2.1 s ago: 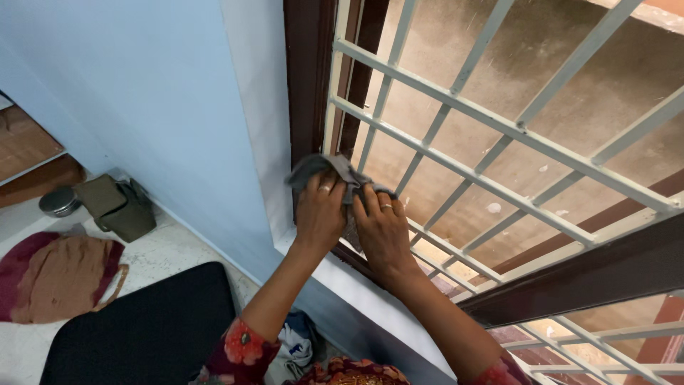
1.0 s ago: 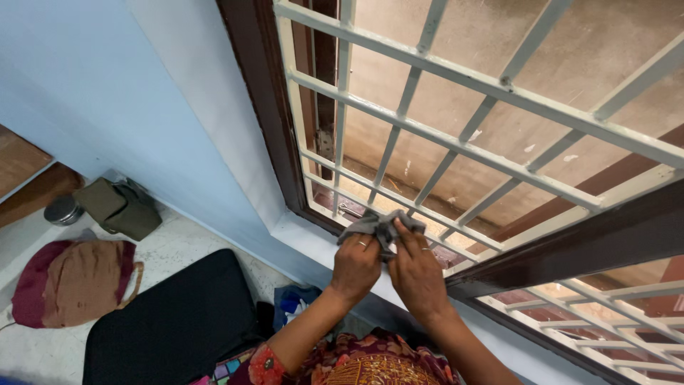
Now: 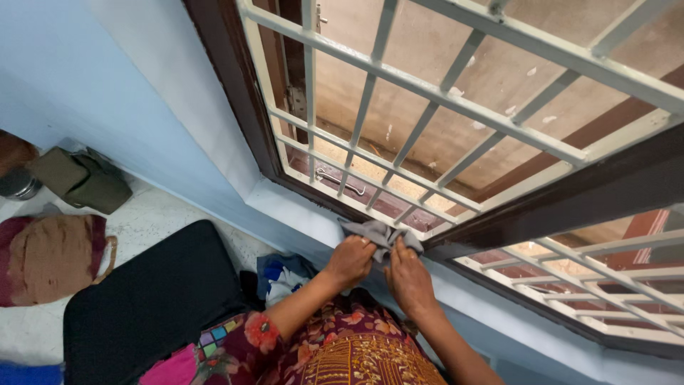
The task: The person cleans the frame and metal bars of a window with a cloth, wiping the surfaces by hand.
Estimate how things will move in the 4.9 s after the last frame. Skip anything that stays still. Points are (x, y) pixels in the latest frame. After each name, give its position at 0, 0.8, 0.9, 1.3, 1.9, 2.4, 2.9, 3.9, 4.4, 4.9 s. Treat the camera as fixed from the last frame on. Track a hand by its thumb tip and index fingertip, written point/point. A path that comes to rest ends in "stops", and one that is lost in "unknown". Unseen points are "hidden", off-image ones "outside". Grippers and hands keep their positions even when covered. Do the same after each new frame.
grey cleaning cloth: (381, 236) (326, 193) (322, 190) (345, 251) (463, 281) (468, 267) (496, 289) (620, 341) (500, 282) (512, 257)
left hand: (368, 258)/(371, 251) (321, 203)/(316, 183) (323, 207)/(323, 187) (340, 258)/(344, 251) (432, 285)/(442, 267) (439, 253)/(444, 229) (421, 245)/(418, 223) (421, 238)/(411, 214) stops
right hand: (385, 268)/(396, 244) (346, 232)/(341, 208) (346, 227)/(338, 207) (372, 282)/(373, 275) (462, 300)/(473, 285) (457, 287)/(461, 276) (498, 306)/(507, 294) (623, 343)/(642, 340) (498, 285)/(520, 281) (517, 269)/(528, 256)

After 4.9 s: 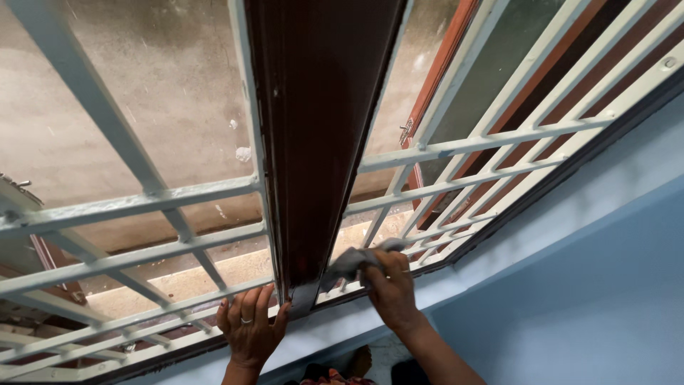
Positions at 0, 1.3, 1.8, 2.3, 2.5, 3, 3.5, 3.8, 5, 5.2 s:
grey cleaning cloth: (357, 263) (433, 289) (460, 253) (459, 283) (454, 275) (425, 198) (484, 196) (562, 177) (506, 162) (435, 189)
left hand: (288, 303)/(270, 285) (395, 292)/(403, 272) (439, 241)/(443, 223) (486, 246)/(485, 223) (435, 217)/(449, 199) (411, 208)/(419, 181) (480, 200)/(491, 188) (545, 193)/(553, 182) (477, 176)/(490, 143) (412, 210)/(415, 175)
right hand: (367, 268)/(365, 255) (459, 285)/(456, 255) (487, 231)/(471, 219) (463, 229)/(463, 217) (486, 208)/(488, 192) (430, 187)/(437, 173) (499, 182)/(502, 172) (568, 172)/(577, 164) (504, 161)/(517, 134) (445, 189)/(448, 165)

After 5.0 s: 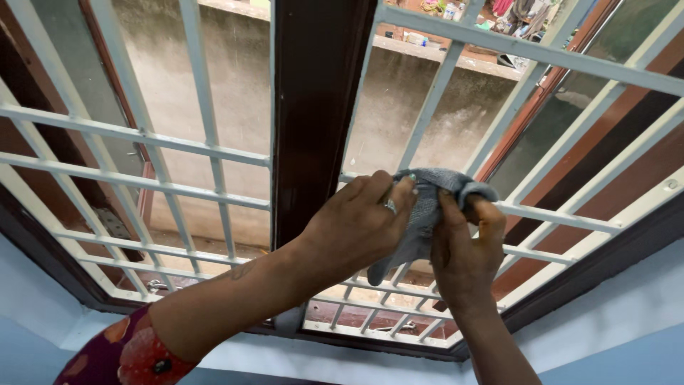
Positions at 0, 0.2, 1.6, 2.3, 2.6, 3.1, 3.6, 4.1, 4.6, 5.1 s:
grey cleaning cloth: (425, 211) (352, 207) outside (288, 308) (267, 328) (234, 310) (276, 334) (303, 329) (331, 321) (345, 321)
left hand: (390, 210)/(402, 185) (323, 213)/(328, 186) outside (279, 338)/(277, 308) (265, 352)/(251, 317) (255, 323)/(255, 307) (281, 360)/(287, 338) (306, 365)/(311, 340) (328, 359)/(336, 328) (342, 357)/(345, 328)
right hand: (439, 216)/(444, 193) (372, 218)/(370, 194) unknown

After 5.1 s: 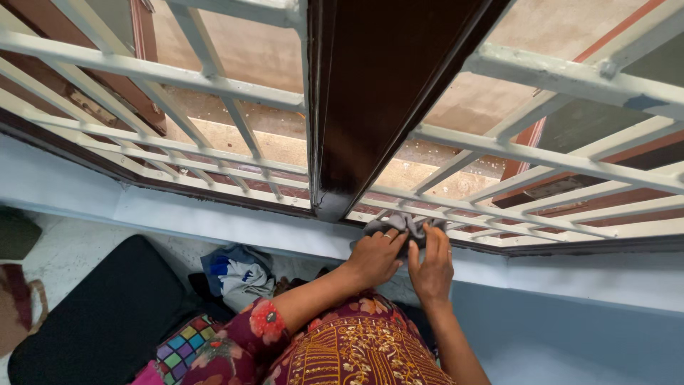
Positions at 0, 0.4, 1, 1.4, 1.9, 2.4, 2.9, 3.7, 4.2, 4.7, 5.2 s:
grey cleaning cloth: (404, 228) (406, 230) (429, 216) (417, 220) (447, 220) (555, 257) (430, 206) (389, 277) (307, 246) (264, 201) (238, 201)
left hand: (397, 262)/(404, 235) (393, 265)/(400, 243) (430, 246)/(445, 221) (401, 258)/(418, 238) (441, 246)/(455, 232) (532, 294)/(560, 279) (425, 235)/(426, 217) (367, 270)/(372, 254) (273, 237)/(275, 226) (260, 232)/(265, 216) (241, 213)/(241, 201)
right hand: (414, 245)/(425, 231) (414, 249)/(416, 235) (445, 227)/(448, 214) (436, 245)/(445, 230) (469, 240)/(470, 230) (571, 276)/(583, 268) (468, 237)/(470, 224) (427, 265)/(423, 257) (348, 245)/(341, 230) (288, 236)/(291, 218) (255, 231)/(246, 210)

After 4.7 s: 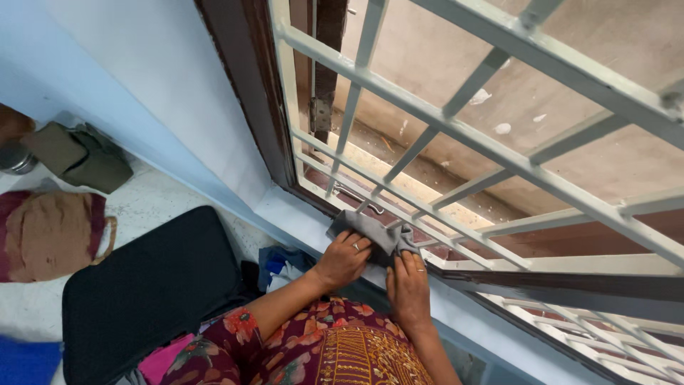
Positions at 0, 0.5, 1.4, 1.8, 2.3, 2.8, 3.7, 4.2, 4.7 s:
grey cleaning cloth: (375, 234) (354, 228) (337, 221) (328, 180) (450, 266) (409, 236) (429, 189) (602, 288) (564, 157)
left hand: (364, 262)/(373, 249) (352, 239)/(355, 228) (317, 219)/(322, 211) (308, 191)/(313, 176) (415, 264)/(428, 255) (369, 227)/(384, 215) (390, 164)/(395, 144) (555, 262)/(584, 256) (477, 144)/(505, 110)
right hand: (388, 273)/(396, 258) (363, 261)/(362, 239) (340, 247)/(337, 231) (327, 221)/(329, 191) (445, 291)/(459, 272) (418, 266)/(422, 249) (466, 219)/(467, 179) (628, 315)/(654, 293) (575, 193)/(629, 165)

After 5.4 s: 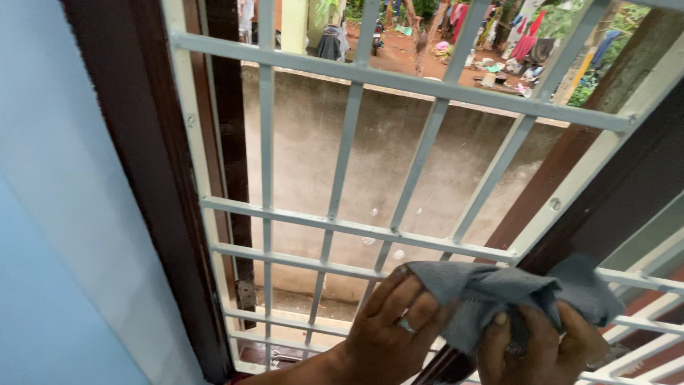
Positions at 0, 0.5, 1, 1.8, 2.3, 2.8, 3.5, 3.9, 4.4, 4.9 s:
grey cleaning cloth: (511, 299) (615, 230) (648, 149) (549, 300) (562, 287) (492, 341) (461, 361) (457, 377) (448, 381) (436, 381)
left hand: (442, 322)/(447, 298) (544, 298)/(572, 239) (608, 239)/(642, 157) (508, 330)/(507, 296) (517, 297)/(515, 289) (461, 349)/(459, 326) outside/(445, 353) outside/(422, 367) outside/(439, 374) outside/(409, 364)
right hand: (491, 314)/(507, 300) (550, 255)/(604, 227) (612, 191)/(674, 156) (522, 344)/(568, 323) (536, 295)/(583, 284) (497, 366)/(530, 365) (459, 380)/(473, 364) outside/(483, 380) outside/(449, 383) outside/(454, 371)

